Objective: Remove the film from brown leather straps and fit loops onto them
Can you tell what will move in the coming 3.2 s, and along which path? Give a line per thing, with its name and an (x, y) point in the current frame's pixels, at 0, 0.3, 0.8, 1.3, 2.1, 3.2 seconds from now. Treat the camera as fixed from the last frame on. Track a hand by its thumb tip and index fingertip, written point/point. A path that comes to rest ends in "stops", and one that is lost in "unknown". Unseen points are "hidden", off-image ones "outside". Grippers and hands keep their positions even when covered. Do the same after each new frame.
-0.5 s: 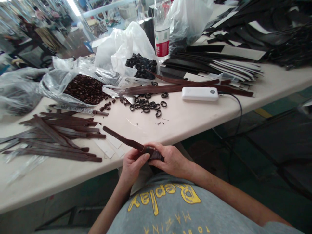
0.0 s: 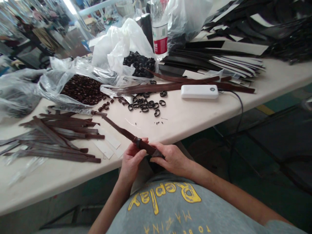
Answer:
brown leather strap: (149, 150) (151, 150) (151, 150) (148, 151) (141, 154) (144, 153)
clear plastic film sleeve: (157, 154) (157, 154) (157, 153) (152, 152) (147, 156) (146, 154)
left hand: (144, 150)/(143, 141) (147, 148)/(150, 143) (150, 151)/(152, 144) (137, 146)/(141, 143) (127, 143)/(130, 141) (130, 142)/(136, 140)
right hand: (151, 161)/(146, 146) (151, 160)/(147, 147) (149, 158)/(145, 148) (150, 157)/(146, 149) (153, 151)/(152, 149) (149, 161)/(145, 156)

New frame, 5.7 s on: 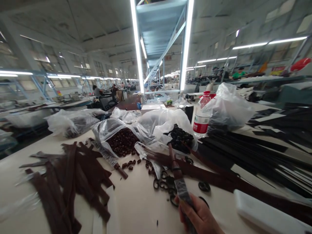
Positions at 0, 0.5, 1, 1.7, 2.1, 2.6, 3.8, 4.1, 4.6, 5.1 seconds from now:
brown leather strap: (183, 192) (187, 199) (192, 208) (202, 228) (209, 227) (222, 224) hidden hidden hidden hidden
clear plastic film sleeve: (184, 194) (189, 204) (196, 217) outside outside outside hidden hidden outside outside

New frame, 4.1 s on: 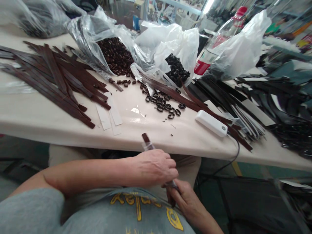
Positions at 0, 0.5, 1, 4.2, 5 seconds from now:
brown leather strap: (171, 183) (168, 165) (162, 165) (161, 152) (155, 151)
clear plastic film sleeve: (171, 183) (165, 157) (156, 155) hidden hidden
small brown leather loop: hidden hidden hidden (135, 86) (150, 148)
left hand: (170, 178)/(169, 178) (159, 147)/(159, 149) (143, 142)/(146, 139) (135, 91)/(136, 93) (151, 150)/(149, 148)
right hand: (167, 183)/(164, 191) (168, 171)/(164, 182) (158, 167)/(159, 180) (162, 155)/(156, 159) (155, 156)/(155, 162)

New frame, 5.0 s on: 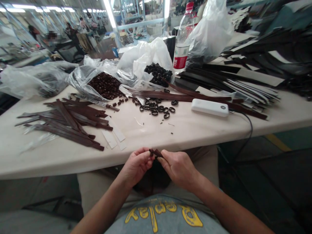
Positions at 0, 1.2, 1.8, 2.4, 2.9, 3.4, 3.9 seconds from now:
brown leather strap: (158, 153) (158, 158) (158, 166) (155, 169) (155, 169) (151, 171) (150, 175)
small brown leather loop: (151, 152) (152, 155) (155, 164) (148, 163) (148, 164) (153, 172) (148, 174)
left hand: (152, 153)/(152, 152) (152, 157)/(148, 160) (157, 166)/(156, 160) (149, 164)/(150, 161) (148, 164)/(150, 161) (154, 176)/(155, 170) (150, 178)/(152, 170)
right hand: (159, 157)/(163, 164) (157, 161)/(161, 168) (156, 170)/(158, 178) (156, 176)/(159, 179) (155, 178)/(158, 175) (152, 181)/(146, 170) (155, 186)/(153, 186)

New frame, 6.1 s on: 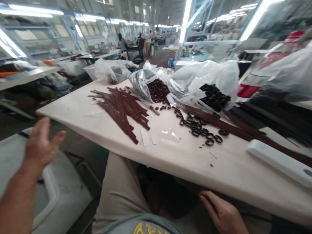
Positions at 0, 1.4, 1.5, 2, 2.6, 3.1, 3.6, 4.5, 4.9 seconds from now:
brown leather strap: hidden (253, 134) (250, 134) (249, 132) (205, 170) (209, 206) (221, 223) (188, 194) (193, 194)
left hand: (66, 133)/(49, 114) (173, 148)/(176, 134) (173, 149)/(176, 134) (172, 150)/(175, 136) (172, 154)/(176, 147) (172, 160)/(174, 149) (180, 169)/(179, 153) (189, 187)/(196, 174) (193, 199)/(199, 194)
right hand: (202, 199)/(198, 198) (213, 124)/(213, 121) (209, 123)/(210, 119) (217, 119)/(214, 119) (225, 181)/(226, 186) outside outside (182, 199)/(187, 200) (190, 200)/(189, 205)

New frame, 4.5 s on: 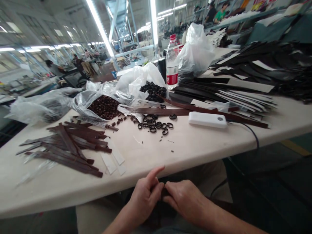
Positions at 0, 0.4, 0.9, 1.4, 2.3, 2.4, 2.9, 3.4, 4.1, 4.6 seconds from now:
brown leather strap: (164, 191) (167, 187) (170, 169) (183, 139) (182, 139) (178, 142) (159, 167) (160, 183) (155, 189) (154, 191)
small brown leather loop: hidden hidden hidden hidden (138, 121) (142, 131) (153, 165) (157, 183) (153, 186) (147, 184)
left hand: (161, 184)/(163, 167) (167, 194)/(171, 184) (158, 172)/(160, 167) (134, 118)/(132, 118) (138, 122)/(137, 124) (141, 129)/(140, 132) (152, 163)/(152, 160) (159, 188)/(161, 181) (154, 190)/(155, 185) (144, 185)/(147, 180)
right hand: (164, 198)/(167, 196) (168, 195)/(170, 200) (172, 172)/(174, 177) (180, 140)/(179, 147) (179, 142)/(180, 150) (177, 145)/(178, 152) (158, 171)/(163, 175) (158, 188)/(162, 198) (155, 199)/(156, 203) (157, 203)/(160, 202)

